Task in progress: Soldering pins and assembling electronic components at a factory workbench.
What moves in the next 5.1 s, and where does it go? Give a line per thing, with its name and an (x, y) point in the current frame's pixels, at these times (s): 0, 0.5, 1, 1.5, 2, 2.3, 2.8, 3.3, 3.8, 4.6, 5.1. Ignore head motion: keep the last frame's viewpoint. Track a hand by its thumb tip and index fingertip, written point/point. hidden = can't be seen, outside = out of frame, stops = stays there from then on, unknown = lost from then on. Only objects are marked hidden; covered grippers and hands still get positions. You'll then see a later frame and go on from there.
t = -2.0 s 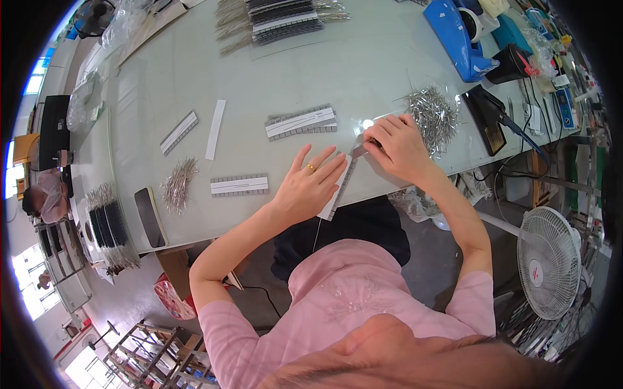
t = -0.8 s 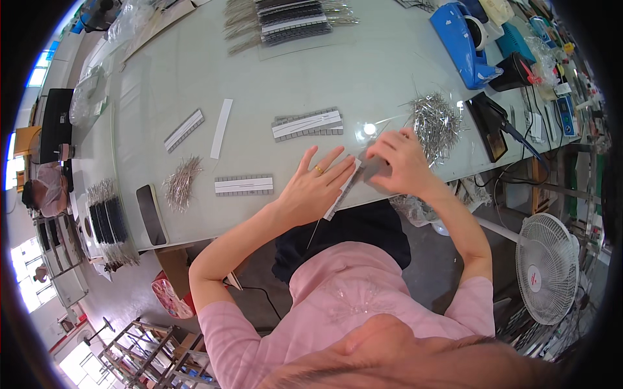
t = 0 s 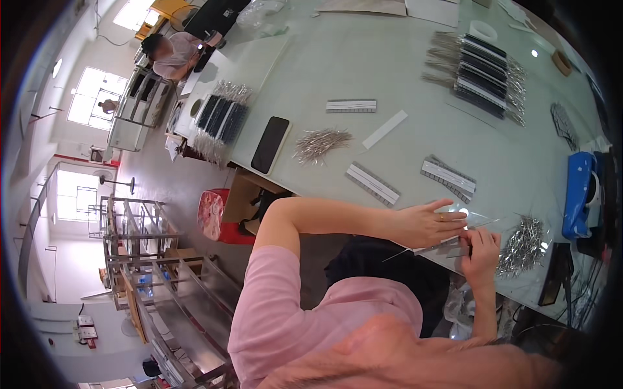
small knife with black handle: (460, 252) (441, 264) (433, 277) (436, 270) (429, 277) (431, 276) (434, 274) (421, 289) (415, 315) (524, 308) (528, 308)
segmented grey and blue solar cell strip: (438, 246) (435, 238) (434, 240) (445, 232) stops
white paper strip: (438, 244) (438, 234) (439, 236) (450, 229) (449, 228) (450, 228) (452, 231) (453, 229) stops
thin metal ribbon wire: (395, 256) (387, 250) (388, 252) (389, 240) (392, 243) (393, 245) (396, 248) (395, 248) (397, 248) hidden hidden
left hand: (432, 238)/(458, 230) (427, 234)/(451, 222) (427, 236)/(454, 225) (441, 234)/(464, 222) (435, 233)/(458, 228) (435, 233)/(458, 227) (441, 225)/(467, 217) (440, 225)/(466, 213) (442, 226)/(469, 216) (435, 237)/(437, 220) (435, 230)/(440, 219)
right hand: (464, 240)/(466, 238) (451, 251)/(450, 251) (440, 260)/(442, 260) (446, 257)/(447, 257) (439, 263)/(440, 262) (441, 266)/(442, 264) (446, 265)/(446, 263) (433, 279)/(433, 278) (428, 303)/(429, 301) (524, 296)/(527, 297) (532, 294)/(532, 293)

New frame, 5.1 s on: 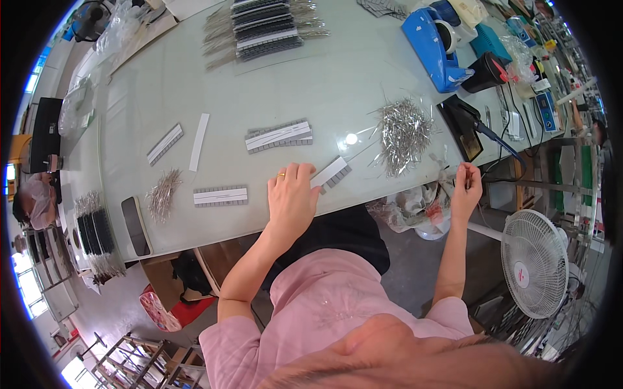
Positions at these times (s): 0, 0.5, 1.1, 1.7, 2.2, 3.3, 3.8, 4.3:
small knife with black handle: (468, 180) (485, 153) hidden hidden (397, 231) (388, 232) (390, 226) (398, 231)
blue soldering iron: (491, 134) (491, 134) (490, 134) (510, 165) (385, 203) (371, 203) (372, 196) (359, 205)
segmented grey and blue solar cell strip: (326, 179) (319, 175) (319, 173) (306, 176) (310, 182) hidden (308, 181) (302, 183)
white paper strip: (325, 175) (319, 174) (200, 142) stops
left hand: (316, 188)/(312, 176) (306, 182)/(305, 171) (308, 189)/(295, 157) (335, 205)/(329, 170) (339, 208)/(335, 174) unknown
right hand: (461, 166)/(461, 165) (477, 142)/(480, 142) (482, 130)/(485, 127) (501, 154)/(501, 153) (382, 206)/(387, 196) (379, 207)/(378, 196) (381, 202)/(380, 191) (376, 208)/(384, 195)

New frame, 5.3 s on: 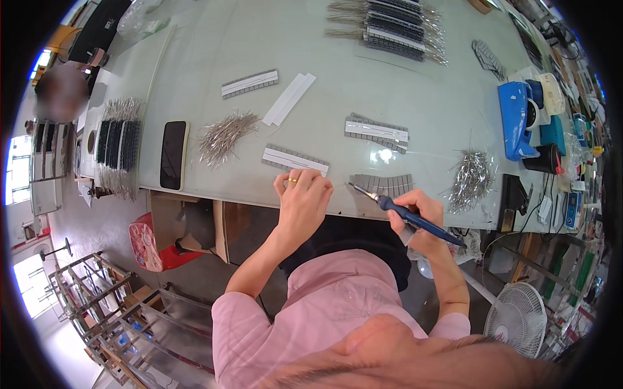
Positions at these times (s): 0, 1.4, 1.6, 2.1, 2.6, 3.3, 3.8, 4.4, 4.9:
blue soldering iron: (407, 215) (451, 212) (469, 217) (469, 225) (477, 234) (487, 248) (486, 245) (478, 233) (485, 244)
segmented grey and blue solar cell strip: (382, 185) (382, 185) (382, 185) (382, 185) (382, 185) (382, 185) (382, 185) (382, 185) (384, 220)
thin metal ribbon wire: (333, 186) (263, 136) (267, 135) (264, 138) (331, 148) hidden hidden hidden hidden
left hand: (327, 190)/(327, 189) (262, 138)/(260, 137) (258, 138)/(256, 136) (248, 156)/(254, 143) (319, 164)/(320, 149) (425, 181)/(428, 173) (365, 142)/(365, 138) (318, 170)/(318, 148) (376, 221)/(391, 210)
right hand: (387, 210)/(397, 202) (434, 203)/(443, 200) (455, 208)/(461, 206) (459, 216)/(464, 216) (463, 221)/(469, 221) (472, 235)/(476, 237) (474, 234)/(478, 235) (466, 222)/(471, 221) (472, 230)/(477, 231)

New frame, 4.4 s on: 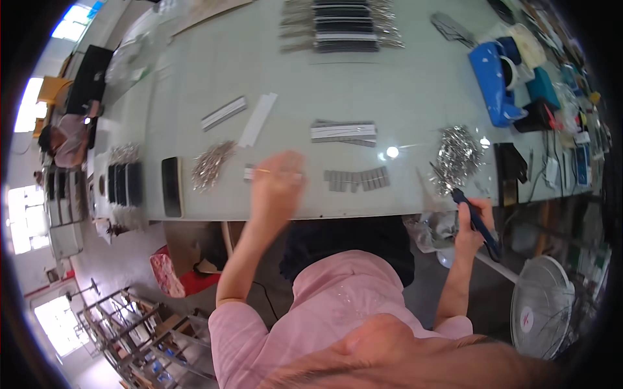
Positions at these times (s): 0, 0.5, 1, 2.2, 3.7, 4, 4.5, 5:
small knife with black handle: hidden hidden hidden hidden (402, 194) (386, 204) (388, 197) (417, 194)
blue soldering iron: (473, 214) (481, 225) (494, 228) (490, 218) (531, 187) stops
segmented grey and blue solar cell strip: (357, 180) (369, 216) (391, 138) hidden hidden hidden hidden hidden
grey solar cell strip with white band: (344, 131) (344, 131) hidden (349, 129) (359, 181) (361, 182) stops
left hand: (298, 178)/(295, 157) (367, 219)/(379, 205) (396, 130)/(394, 143) (347, 135)/(355, 113) (371, 224)/(371, 196) (371, 225)/(370, 194) unknown
right hand: (463, 204)/(468, 202) (471, 212)/(477, 212) (487, 217)/(490, 217) (484, 209)/(486, 209) (407, 213)/(407, 192) (394, 217)/(394, 194) (392, 212)/(395, 189) (423, 204)/(422, 191)

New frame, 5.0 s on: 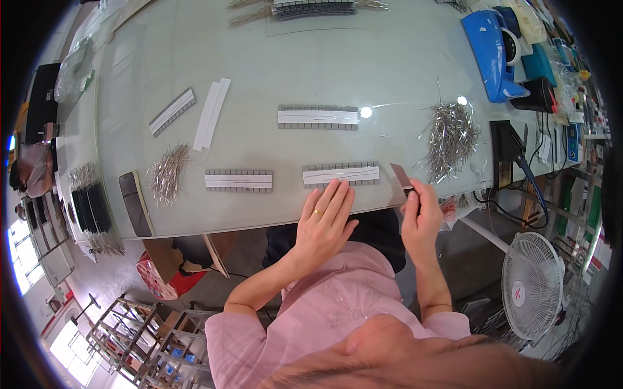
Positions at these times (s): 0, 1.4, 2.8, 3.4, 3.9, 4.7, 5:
small knife with black handle: (404, 182) (375, 163) (470, 200) (484, 196) (385, 175) (391, 155) (397, 142)
grey solar cell strip with white band: (341, 175) (340, 178) (335, 176) (343, 174) (358, 184) (347, 190) (349, 190)
left hand: (350, 220)/(350, 189) (358, 216)/(357, 178) (347, 212)/(349, 176) (367, 219)/(372, 189) (356, 223)/(358, 192) (332, 200)/(350, 183) (337, 204)/(351, 183)
right hand: (412, 192)/(410, 179) (368, 177)/(384, 153) (459, 190)/(459, 190) (484, 196)/(488, 187) (392, 180)/(389, 167) (401, 158)/(406, 159) (388, 160)/(402, 147)

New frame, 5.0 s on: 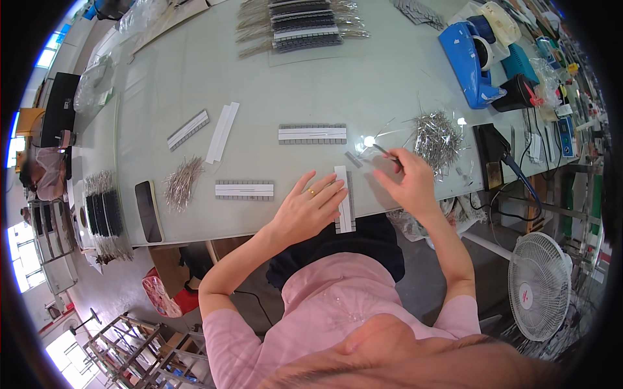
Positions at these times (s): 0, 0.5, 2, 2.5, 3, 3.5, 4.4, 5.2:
small knife with black handle: (384, 152) (371, 153) (347, 231) (366, 222) (359, 207) (354, 212) (352, 215) (353, 217)
grey solar cell strip with white band: (344, 199) (343, 197) (308, 192) (309, 193) (312, 196) stops
small grey solar cell piece: (353, 159) (353, 159) (349, 182) (345, 186) (352, 186) (348, 189) stops
left hand: (334, 214)/(345, 192) (354, 234)/(358, 199) (325, 198)/(323, 194) (326, 200)/(329, 194) (329, 211)/(334, 195) (321, 210)/(333, 195) (331, 203)/(332, 195) (334, 206)/(334, 194)
right hand: (377, 169)/(388, 156) (364, 165)/(372, 155) (361, 223)/(352, 187) (377, 208)/(364, 183) (369, 203)/(352, 180) (365, 207)/(350, 183) stops

